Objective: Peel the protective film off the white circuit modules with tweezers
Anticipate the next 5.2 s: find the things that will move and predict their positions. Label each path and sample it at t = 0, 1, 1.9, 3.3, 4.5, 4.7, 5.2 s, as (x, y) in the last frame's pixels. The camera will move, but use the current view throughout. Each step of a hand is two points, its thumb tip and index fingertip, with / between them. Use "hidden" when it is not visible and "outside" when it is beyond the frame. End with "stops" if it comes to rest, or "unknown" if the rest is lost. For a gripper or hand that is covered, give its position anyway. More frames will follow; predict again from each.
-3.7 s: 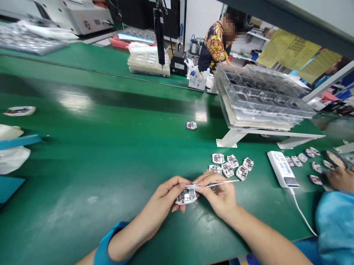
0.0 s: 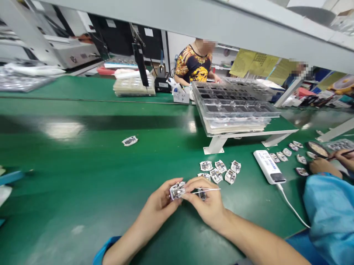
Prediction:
metal tweezers: (201, 191) (195, 200) (199, 187) (198, 188) (198, 183) (198, 183) (201, 186)
white circuit module: (178, 191) (168, 203) (169, 198) (166, 197) (171, 196) stops
left hand: (186, 199)/(183, 182) (183, 205)/(186, 192) (179, 192)/(183, 189) (176, 187)/(180, 192) (182, 199)/(182, 189) (182, 200)/(182, 189) (178, 193)/(181, 190)
right hand: (183, 193)/(184, 194) (176, 203)/(176, 207) (182, 193)/(185, 191) (181, 194)/(184, 194) (185, 186)/(189, 185) (185, 187)/(189, 186) (184, 190)/(185, 190)

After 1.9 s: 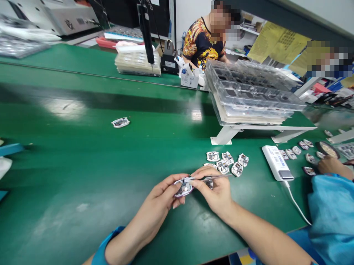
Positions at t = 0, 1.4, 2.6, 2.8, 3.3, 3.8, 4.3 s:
left hand: (188, 180)/(190, 177) (185, 175)/(188, 180) (189, 188)/(189, 177) (190, 189)/(189, 177) (186, 181)/(187, 178) (183, 179)/(190, 179) (184, 182)/(190, 179)
right hand: (191, 181)/(194, 180) (190, 183)/(193, 183) (194, 175)/(199, 174) (194, 176)/(198, 175) (192, 179)/(193, 179) (190, 181)/(193, 181) (193, 176)/(196, 177)

